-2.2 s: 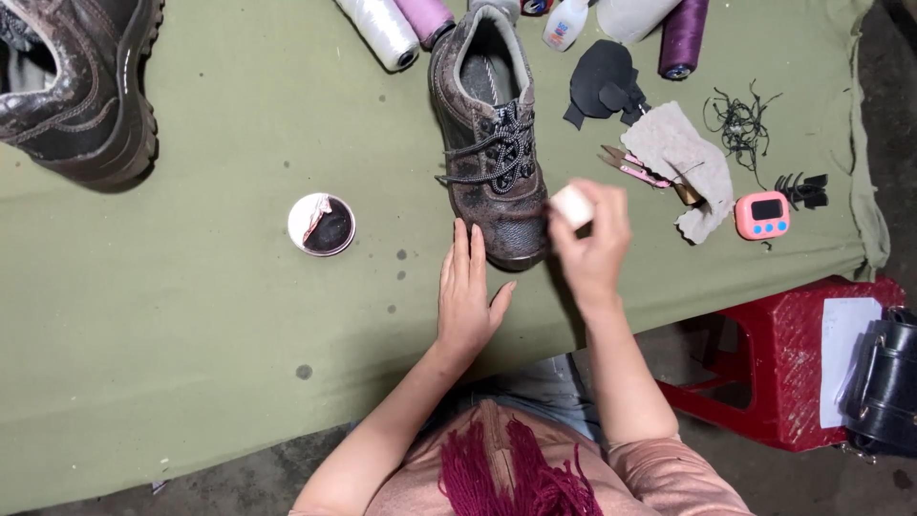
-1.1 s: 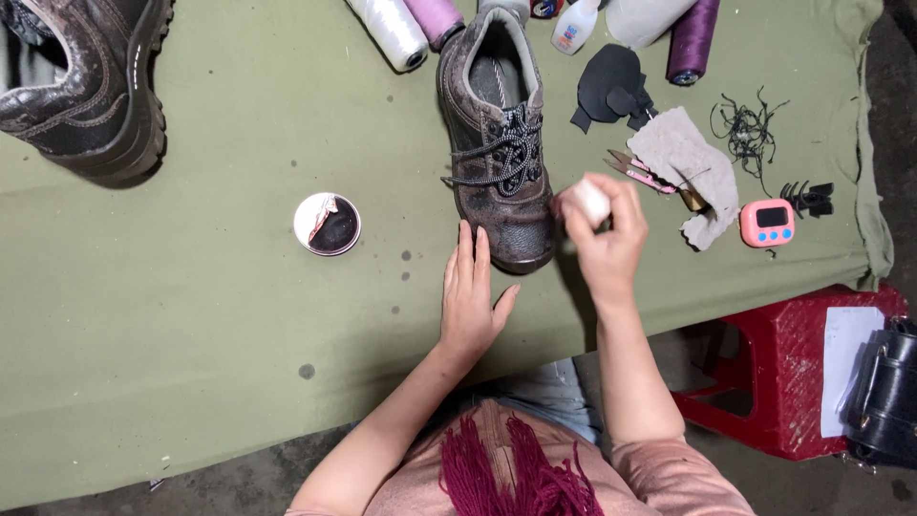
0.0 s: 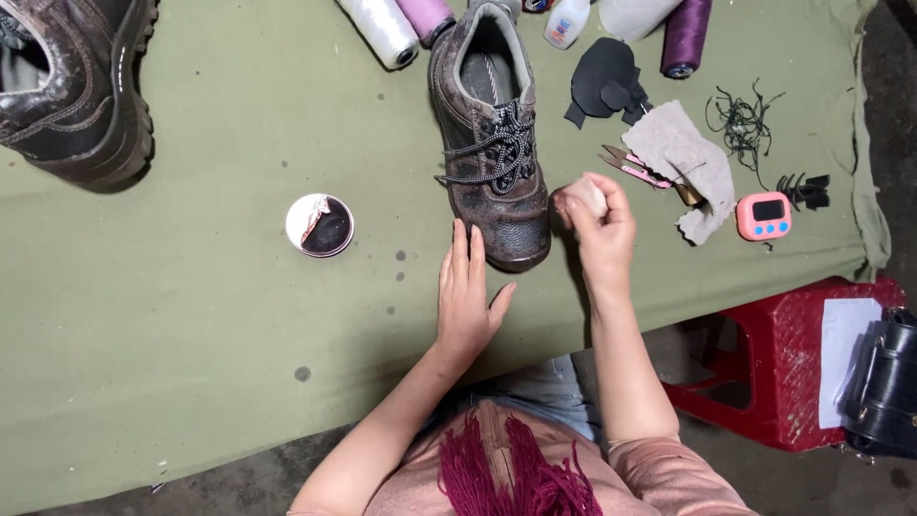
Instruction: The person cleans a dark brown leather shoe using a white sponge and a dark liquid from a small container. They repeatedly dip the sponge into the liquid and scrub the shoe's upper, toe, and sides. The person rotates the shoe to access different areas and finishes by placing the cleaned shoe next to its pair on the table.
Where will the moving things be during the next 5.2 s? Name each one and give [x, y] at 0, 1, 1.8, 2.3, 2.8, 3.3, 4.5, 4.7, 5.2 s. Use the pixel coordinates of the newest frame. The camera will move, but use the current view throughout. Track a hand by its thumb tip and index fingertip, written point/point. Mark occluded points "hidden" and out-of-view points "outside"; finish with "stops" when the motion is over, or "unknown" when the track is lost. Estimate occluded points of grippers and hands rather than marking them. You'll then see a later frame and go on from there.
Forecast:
stained white sponge: [579, 202] [497, 265] [484, 245] [427, 212] [462, 209] [435, 192] [430, 144] [415, 129] [428, 106]
left hand: [513, 282]/[479, 229] [499, 285]/[504, 245] [494, 251]/[480, 222] [442, 216]/[405, 186] [471, 218]/[434, 168] [447, 194]/[393, 152] [445, 150]/[384, 102] [428, 134]/[374, 89] [437, 107]/[387, 49]
right hand: [578, 202]/[595, 175] [503, 284]/[545, 207] [472, 123]/[476, 128] [537, 99]/[527, 94] stops

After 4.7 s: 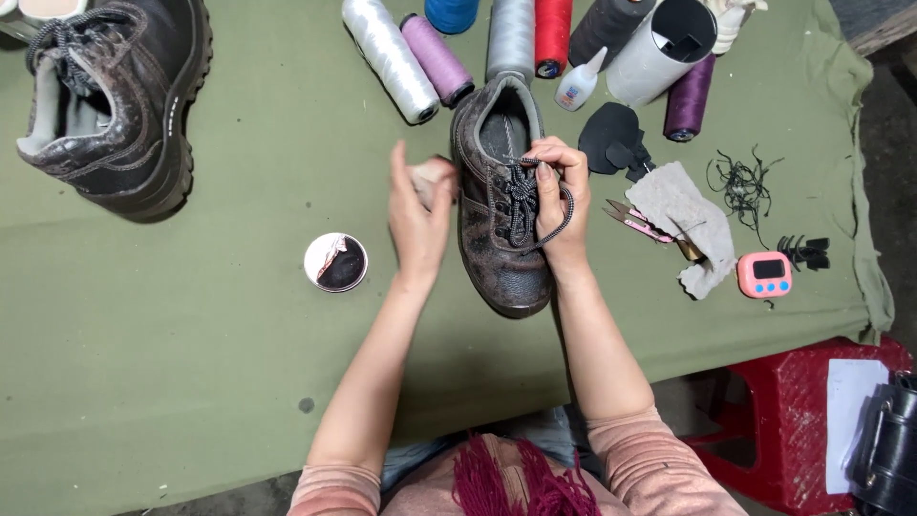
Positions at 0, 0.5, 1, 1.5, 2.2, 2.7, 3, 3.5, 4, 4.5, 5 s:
stained white sponge: [433, 181] [446, 162] [399, 193] [351, 271] [434, 173] [425, 158] [432, 175] [429, 176] [444, 169] [468, 214] [473, 243]
left hand: [445, 185]/[398, 144] [455, 163]/[413, 113] [413, 210]/[395, 168] [362, 282]/[343, 255] [443, 190]/[415, 158] [439, 171]/[414, 141] [443, 189]/[422, 158] [447, 180]/[423, 158] [448, 186]/[439, 160] [469, 227]/[473, 201] [479, 258]/[469, 225]
right hand: [544, 161]/[538, 159] [542, 162]/[537, 163] [543, 165]/[538, 163] [546, 167]/[540, 165] [544, 168]/[539, 164] [544, 166]/[538, 164] [544, 166]/[539, 164] [542, 166]/[537, 164] [543, 167]/[539, 163] [545, 168]/[540, 166] [616, 219]/[620, 207]

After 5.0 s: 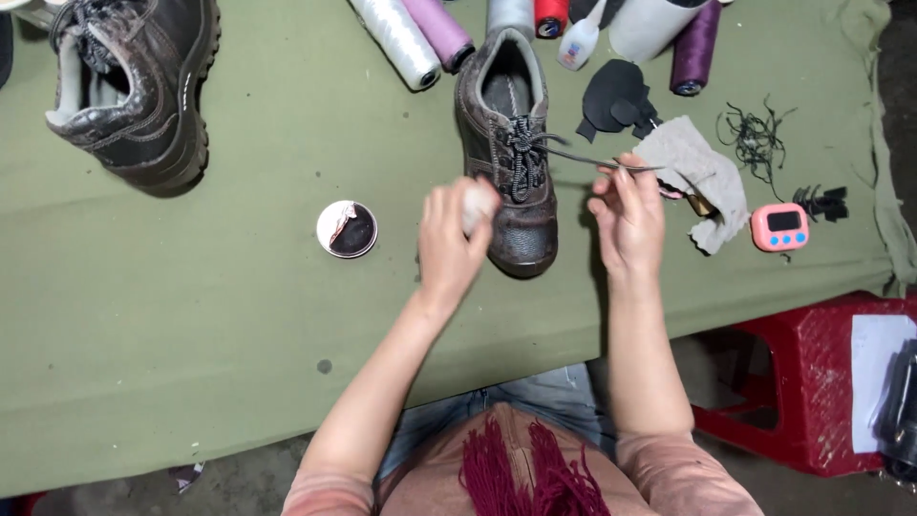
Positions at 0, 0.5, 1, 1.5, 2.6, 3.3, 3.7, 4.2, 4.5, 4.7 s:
dark brown leather shoe: [509, 155] [510, 158] [510, 158] [516, 173] [538, 177] [495, 207] [487, 210] [485, 203] [416, 190] [299, 103]
stained white sponge: [477, 204] [510, 309] [598, 227] [602, 245] [627, 258] [583, 217] [565, 207] [614, 195] [580, 203] [578, 209]
left hand: [484, 219]/[472, 185] [507, 333]/[496, 260] [494, 292]/[459, 246] [573, 135]/[515, 115] [483, 195]/[504, 182] [474, 283]/[462, 230] [436, 271]/[422, 231] [460, 242]/[451, 190] [385, 227]/[369, 190] [279, 144]/[246, 97]
right hand: [620, 173]/[623, 161] [505, 331]/[506, 292] [584, 233]/[614, 211] [591, 249]/[610, 228] [643, 262]/[640, 223] [576, 226]/[612, 185] [556, 211]/[575, 184] [608, 196]/[621, 177] [579, 202]/[588, 181] [575, 209]/[586, 187]

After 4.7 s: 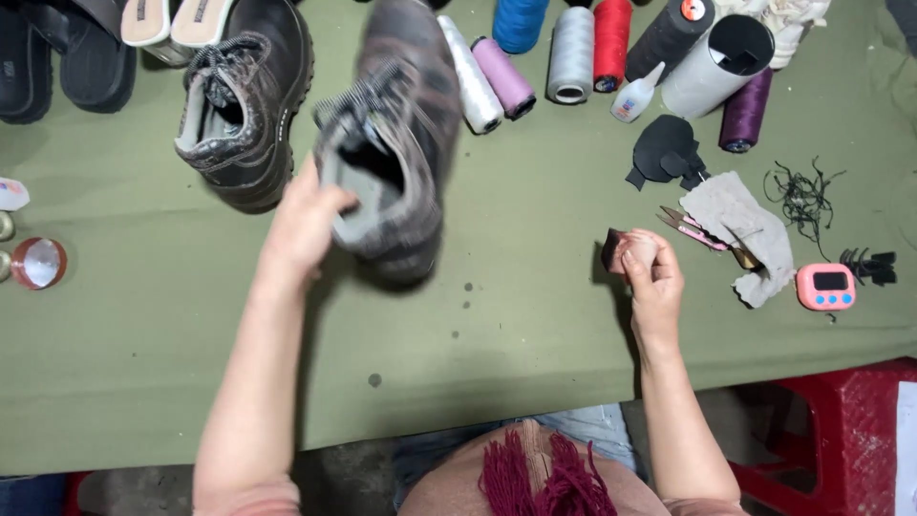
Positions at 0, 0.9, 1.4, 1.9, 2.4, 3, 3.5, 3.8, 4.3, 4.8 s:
dark brown leather shoe: [390, 143] [358, 102] stops
dark brown leather shoe: [244, 105] [244, 105] [261, 100] stops
stained white sponge: [629, 252] [493, 209] [399, 101] [399, 186] [333, 249] [301, 251] [301, 251] [301, 251] [301, 251] [443, 265]
small round tin of dark polish: [405, 254] [405, 254] [405, 254] [405, 254] [405, 253] [397, 270] [352, 320] [101, 257] [92, 253] [92, 253]
left hand: [370, 178]/[341, 134] [220, 151]/[146, 135] [291, 173]/[208, 132] [297, 231]/[245, 196] [342, 262]/[319, 228] [391, 327]/[332, 247] [368, 359]/[319, 273] [125, 256]/[45, 254] [289, 252]/[250, 241] [451, 295]/[446, 212]
right hand: [626, 252]/[637, 231] [509, 192]/[496, 179] [413, 77]/[399, 80] [394, 194]/[406, 156] [390, 254]/[387, 211] [399, 304]/[389, 223] [369, 354]/[343, 265] [391, 310]/[382, 248] [420, 292]/[408, 265] [450, 276]/[443, 237]

